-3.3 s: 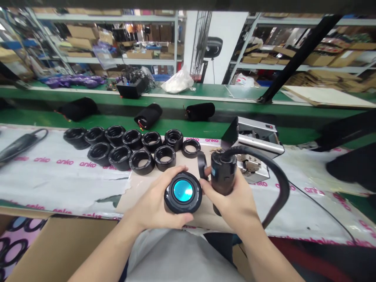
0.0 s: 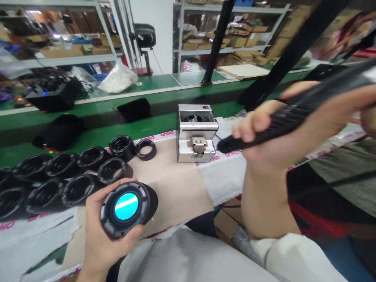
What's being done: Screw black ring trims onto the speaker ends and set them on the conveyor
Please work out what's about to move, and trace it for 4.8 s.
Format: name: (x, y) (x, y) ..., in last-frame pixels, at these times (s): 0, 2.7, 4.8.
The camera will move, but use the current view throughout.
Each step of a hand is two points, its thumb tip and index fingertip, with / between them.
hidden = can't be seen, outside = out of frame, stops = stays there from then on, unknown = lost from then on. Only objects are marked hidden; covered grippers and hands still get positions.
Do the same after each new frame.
black corded electric screwdriver: (297, 114) (262, 87) hidden
black cylindrical speaker with blue end: (129, 208) (166, 178) (169, 170)
black ring trim: (126, 207) (171, 176) (166, 174)
left hand: (145, 214)/(119, 185) (184, 190)/(164, 159) (187, 194)/(165, 160)

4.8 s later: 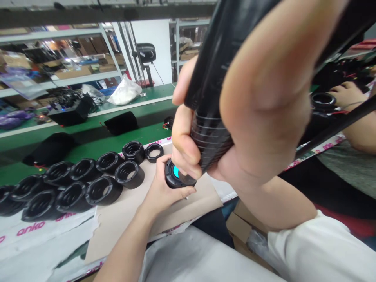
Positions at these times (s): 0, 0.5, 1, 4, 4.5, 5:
black cylindrical speaker with blue end: (176, 173) (171, 184) (176, 173) (220, 98) stops
black cylindrical speaker with blue end: (121, 123) (121, 123) (121, 123) (121, 123) (110, 103) (39, 174)
left hand: (196, 187)/(174, 159) (195, 186)/(182, 169) (195, 187)/(174, 158) (132, 111)/(126, 108) (106, 112)/(100, 110) (63, 198)/(30, 183)

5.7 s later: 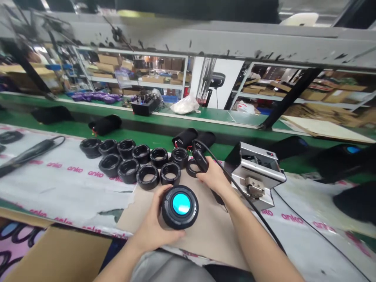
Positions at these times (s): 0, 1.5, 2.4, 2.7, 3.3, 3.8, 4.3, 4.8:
black corded electric screwdriver: (207, 171) (237, 219) (215, 212) (217, 207) (215, 202) (213, 196) (212, 198) (210, 198)
black cylindrical speaker with blue end: (179, 208) (179, 209) (179, 209) (183, 207) (188, 209) (186, 205) stops
black ring trim: (194, 167) (213, 211) (206, 209) (212, 204) (200, 204) (187, 203) stops
left hand: (182, 232)/(169, 187) (193, 226)/(176, 182) (193, 227)/(184, 185) (195, 231)/(181, 183) (195, 240)/(180, 175) (192, 234)/(180, 170) (191, 233)/(178, 169) (192, 234)/(182, 169)
right hand: (194, 169)/(198, 165) (225, 226)/(225, 203) (228, 218)/(218, 210) (227, 215)/(216, 205) unknown

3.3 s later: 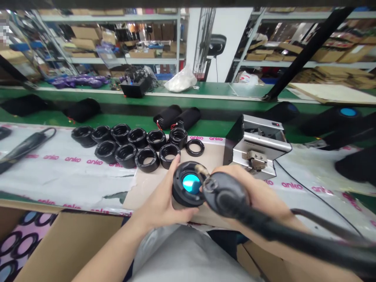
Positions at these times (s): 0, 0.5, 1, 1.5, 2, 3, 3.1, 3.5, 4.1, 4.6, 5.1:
black corded electric screwdriver: (217, 178) (214, 171) (213, 174) (211, 174) (208, 170) (353, 125) (346, 125) outside outside outside (310, 135)
black cylindrical speaker with blue end: (190, 186) (187, 183) (187, 182) (186, 182) (185, 179) (227, 179) stops
black ring trim: (203, 180) (188, 181) (187, 180) (187, 181) (186, 178) (228, 177) (229, 175) stops
left hand: (197, 212)/(179, 154) (195, 208)/(179, 150) (193, 207)/(176, 149) (195, 208)/(180, 148) (202, 205)/(181, 155) (238, 194)/(226, 157) (239, 192)/(227, 156) (240, 191)/(226, 156) (241, 191)/(226, 156) (241, 191)/(225, 156) (245, 193)/(224, 155)

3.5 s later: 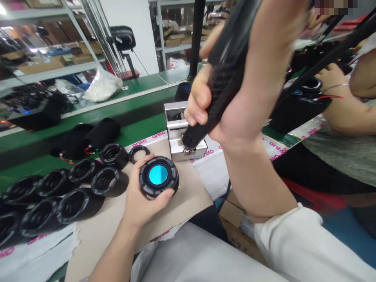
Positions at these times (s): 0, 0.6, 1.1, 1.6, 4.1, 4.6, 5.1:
black corded electric screwdriver: (226, 74) (137, 64) (209, 63) (190, 113) hidden (204, 101) hidden

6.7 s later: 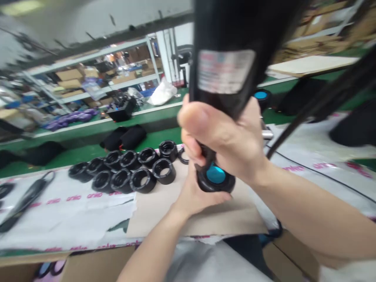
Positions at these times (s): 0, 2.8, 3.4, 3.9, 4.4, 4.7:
black corded electric screwdriver: (220, 90) (192, 154) (257, 173) (234, 186) (249, 187) (215, 213)
black cylindrical speaker with blue end: (216, 176) (183, 123) stops
black cylindrical speaker with blue end: (134, 137) (82, 174) (194, 192) (192, 201) (185, 195) (184, 195)
black ring trim: (216, 174) (187, 114) stops
black ring trim: (183, 155) (186, 157) (211, 168) (193, 181) (203, 181) (188, 191)
left hand: (235, 198)/(208, 156) (116, 177)/(108, 158) (204, 214)/(182, 176) (219, 228)/(172, 186) (200, 216)/(178, 172) (198, 213)/(182, 174)
right hand: (169, 120)/(188, 121) (185, 157)/(187, 152) (223, 185)/(230, 167) (202, 199)/(210, 185) (214, 197)/(224, 180) (207, 212)/(195, 200)

